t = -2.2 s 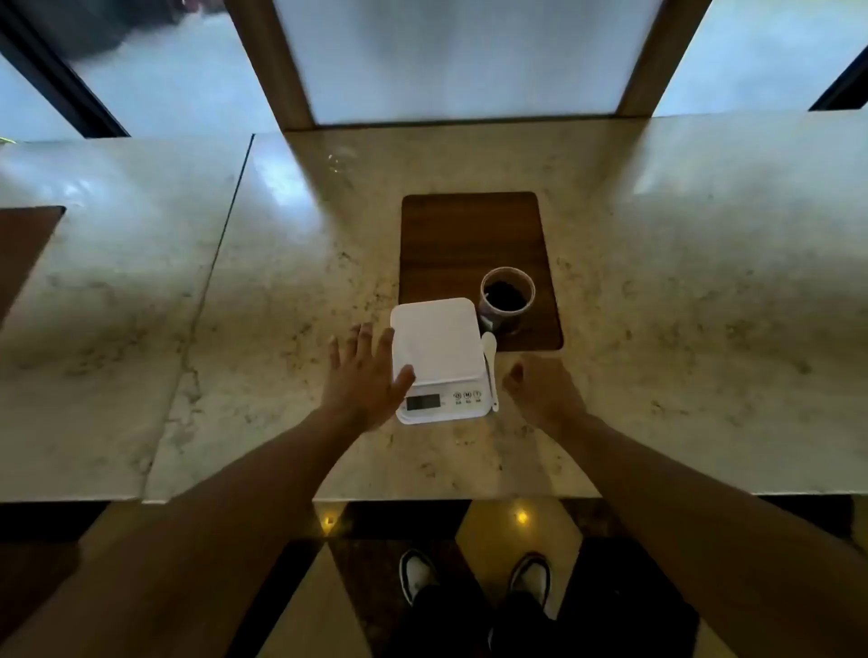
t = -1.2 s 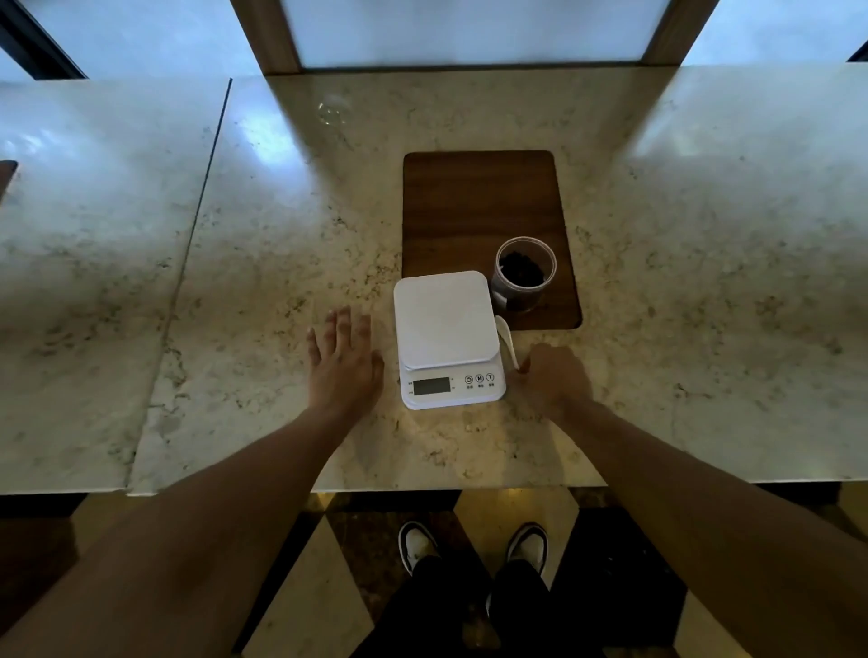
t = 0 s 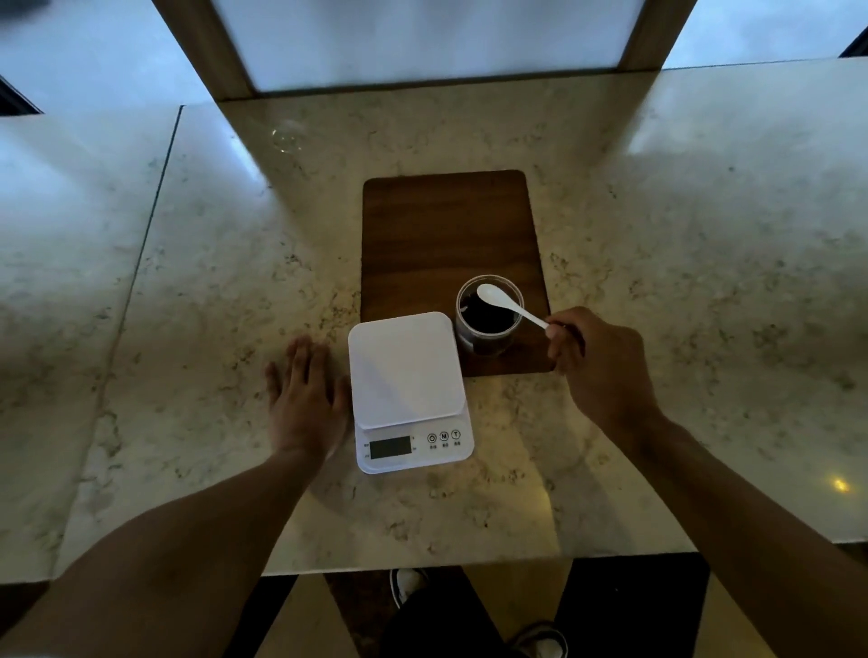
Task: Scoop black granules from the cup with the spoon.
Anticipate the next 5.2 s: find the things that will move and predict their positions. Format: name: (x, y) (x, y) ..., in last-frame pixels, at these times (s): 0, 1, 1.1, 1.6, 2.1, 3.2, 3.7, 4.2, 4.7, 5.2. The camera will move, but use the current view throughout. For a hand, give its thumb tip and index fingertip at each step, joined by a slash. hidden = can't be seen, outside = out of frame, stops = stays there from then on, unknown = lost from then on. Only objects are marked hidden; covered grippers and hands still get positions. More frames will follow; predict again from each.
white plastic spoon: (513, 305) (500, 318) (500, 314) (504, 317) (505, 311) (503, 313) (496, 302) (503, 306) (503, 316) (505, 314)
right hand: (555, 325)/(547, 326) (535, 309)/(541, 318) (537, 303)/(544, 314) (529, 306)/(540, 309) (533, 300)/(546, 299) (541, 302)/(544, 324) (525, 296)/(534, 305) (534, 299)/(542, 300) (521, 298)/(534, 308) (537, 300)/(542, 324)

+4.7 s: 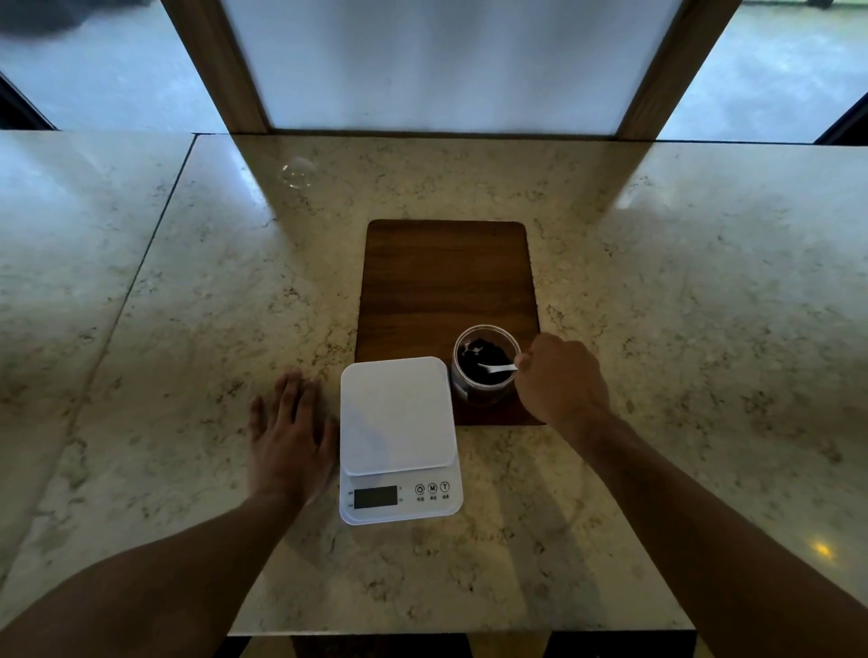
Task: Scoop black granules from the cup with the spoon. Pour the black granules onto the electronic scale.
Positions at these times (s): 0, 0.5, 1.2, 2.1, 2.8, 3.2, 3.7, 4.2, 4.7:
white plastic spoon: (500, 368) (502, 365) (508, 358) (511, 360) (458, 387) (435, 413) (430, 397) (499, 352) (500, 373)
spoonful of black granules: hidden hidden (476, 351) (477, 352) (426, 375) (408, 402) (403, 411) stops
right hand: (519, 351)/(531, 361) (535, 354)/(539, 378) (542, 354)/(540, 372) (547, 360)/(541, 376) (495, 381)/(489, 398) (471, 409)/(475, 429) (475, 402)/(478, 417) (540, 359)/(544, 371) (524, 366)/(532, 371)

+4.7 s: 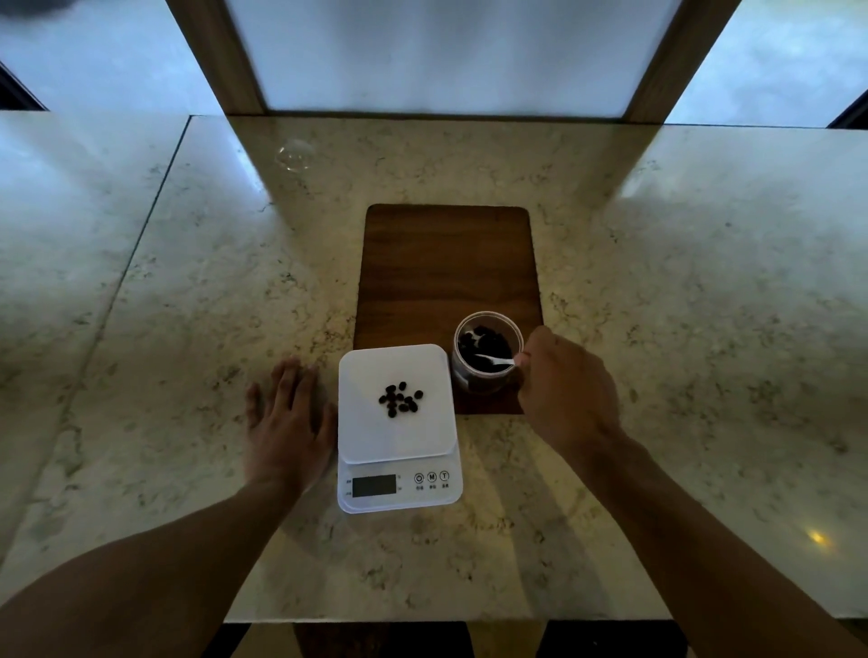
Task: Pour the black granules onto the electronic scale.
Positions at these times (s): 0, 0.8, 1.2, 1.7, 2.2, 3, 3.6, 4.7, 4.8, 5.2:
white plastic spoon: (498, 361) (501, 361) (498, 358) (499, 350) (506, 346) (499, 356) (502, 350) (509, 351) (510, 351) (470, 371)
spoonful of black granules: hidden hidden hidden hidden hidden hidden (470, 344) (478, 343) (478, 343) (440, 361)
right hand: (522, 354)/(531, 359) (522, 341)/(532, 352) (527, 340)/(533, 356) (537, 337)/(536, 359) (543, 342)/(538, 358) (521, 341)/(529, 349) (541, 342)/(537, 359) (546, 350)/(543, 370) (548, 350)/(544, 372) (509, 364)/(505, 384)

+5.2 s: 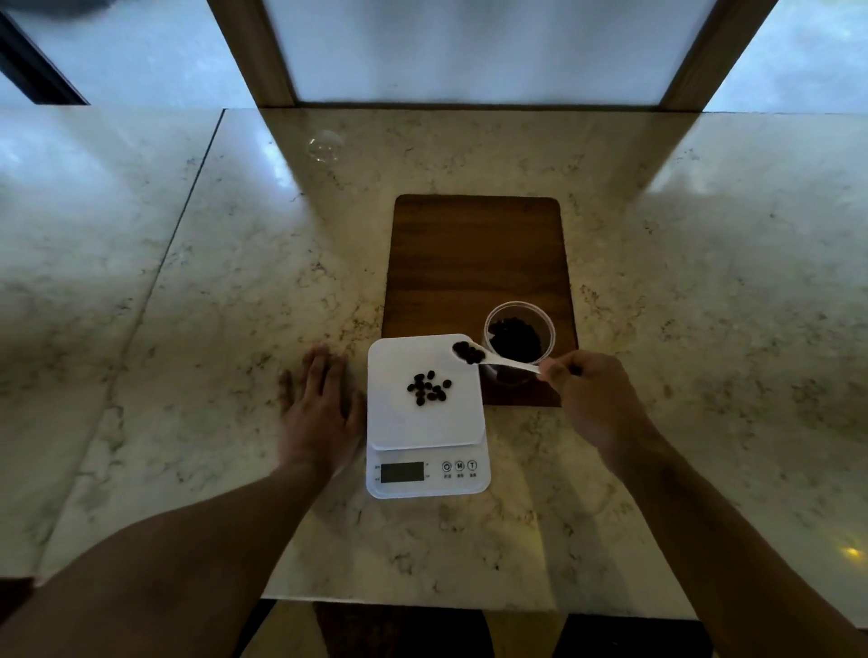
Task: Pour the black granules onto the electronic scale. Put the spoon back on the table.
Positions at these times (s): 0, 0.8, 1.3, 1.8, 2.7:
white plastic spoon: (500, 361) (464, 379) (452, 371) (521, 414) (509, 423)
spoonful of black granules: (468, 351) (438, 371) (424, 385) stops
right hand: (541, 355)/(535, 374) (502, 380)/(505, 398) (499, 378)/(502, 392) (566, 434)/(556, 452) (505, 461)/(523, 479)

